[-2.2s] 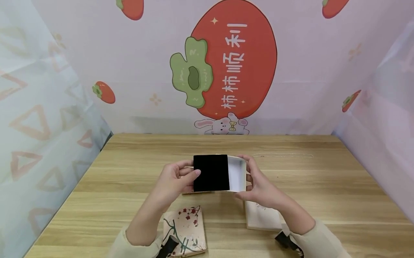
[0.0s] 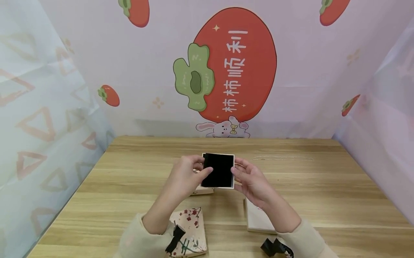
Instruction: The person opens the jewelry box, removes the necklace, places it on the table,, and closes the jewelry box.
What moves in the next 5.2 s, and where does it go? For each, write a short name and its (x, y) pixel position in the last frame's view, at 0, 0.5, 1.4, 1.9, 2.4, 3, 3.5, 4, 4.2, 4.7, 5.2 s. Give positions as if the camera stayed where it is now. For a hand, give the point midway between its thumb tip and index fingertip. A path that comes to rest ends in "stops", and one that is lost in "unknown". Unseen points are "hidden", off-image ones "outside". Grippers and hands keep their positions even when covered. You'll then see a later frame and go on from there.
left hand: (207, 167) (208, 163) (206, 161) (206, 165) (204, 158) stops
right hand: (227, 164) (229, 163) (228, 158) (227, 160) (226, 161) (223, 163) (224, 163) (230, 159) (235, 155) (253, 163) (252, 189)

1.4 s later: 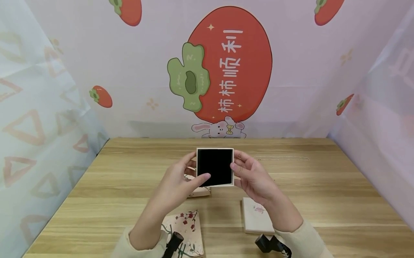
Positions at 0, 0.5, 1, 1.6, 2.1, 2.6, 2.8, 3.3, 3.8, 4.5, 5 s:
white lid with pink flower: (258, 216) (258, 216) (258, 216) (258, 216) (258, 216) (258, 216) (258, 216) (258, 216) (258, 216) (258, 214) (256, 208)
right hand: (224, 160) (223, 161) (223, 162) (220, 164) (221, 165) (226, 160) (232, 157) (250, 164) (249, 190) (250, 217) (249, 210)

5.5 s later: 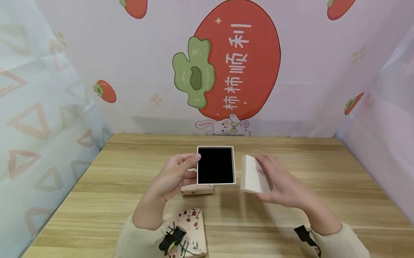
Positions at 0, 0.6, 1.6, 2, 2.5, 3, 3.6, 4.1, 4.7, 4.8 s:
white jewelry box base: (216, 166) (213, 165) (207, 171) (208, 172) (208, 172) hidden hidden hidden hidden hidden
white lid with pink flower: (257, 175) (248, 165) (228, 170) (227, 171) (225, 170) (225, 171) (220, 166) (220, 165) (223, 167) (224, 164)
left hand: (201, 158) (198, 158) (208, 162) (210, 162) (209, 163) (209, 163) (206, 160) (205, 159) (207, 160) (209, 157)
right hand: (251, 178) (241, 167) (221, 171) (220, 172) (219, 172) (219, 172) (231, 151) (229, 151) (237, 151) (238, 151)

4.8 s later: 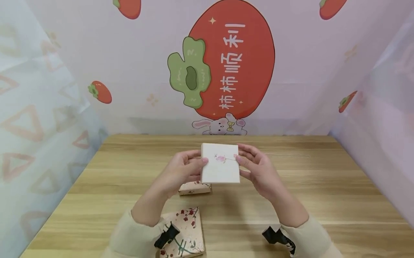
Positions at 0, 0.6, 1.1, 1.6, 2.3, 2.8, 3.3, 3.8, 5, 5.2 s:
white lid with pink flower: (220, 163) (232, 134) (228, 143) (229, 147) (225, 144) stops
pink blossom-patterned box lid: (195, 186) (195, 186) (195, 186) (195, 186) (195, 186) (195, 186) (195, 186) (193, 177) (207, 168) (209, 168)
left hand: (205, 156) (217, 133) (215, 143) (214, 146) (208, 131) (178, 152) (175, 171) (178, 176) (186, 162) (188, 161)
right hand: (234, 150) (239, 127) (233, 138) (231, 146) (238, 133) (225, 153) (210, 169) (206, 171) (214, 163) (216, 164)

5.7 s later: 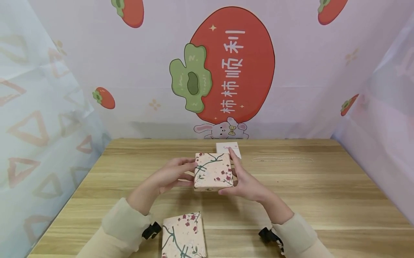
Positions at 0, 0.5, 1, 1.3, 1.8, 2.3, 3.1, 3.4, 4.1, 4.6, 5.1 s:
pink blossom-patterned box lid: (213, 171) (218, 169) (223, 171) (223, 172) (223, 169) (225, 168) (227, 164) (225, 163) (225, 163) (237, 159) (251, 163)
pink box base with necklace on black pad: hidden hidden hidden hidden hidden hidden (220, 186) (218, 185) (217, 183) (212, 174) (204, 171)
left hand: (192, 162) (193, 165) (198, 172) (201, 175) (204, 173) (204, 172) (205, 173) (200, 170) (200, 170) (193, 167) (184, 164)
right hand: (221, 168) (223, 170) (228, 170) (228, 170) (228, 169) (230, 167) (232, 167) (230, 166) (230, 165) (242, 159) (256, 164)

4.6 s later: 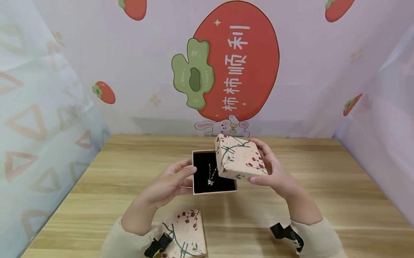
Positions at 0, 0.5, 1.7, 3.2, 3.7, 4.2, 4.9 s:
pink blossom-patterned box lid: (240, 158) (255, 162) (241, 212) (243, 217) stops
pink box base with necklace on black pad: (214, 172) (206, 169) (201, 173) (206, 174) (211, 175) (211, 173) (215, 176)
left hand: (195, 165) (186, 162) (184, 165) (189, 166) (194, 166) (194, 165) (199, 167)
right hand: (245, 158) (259, 163) (245, 208) (244, 201) (241, 164) (222, 163) (222, 168)

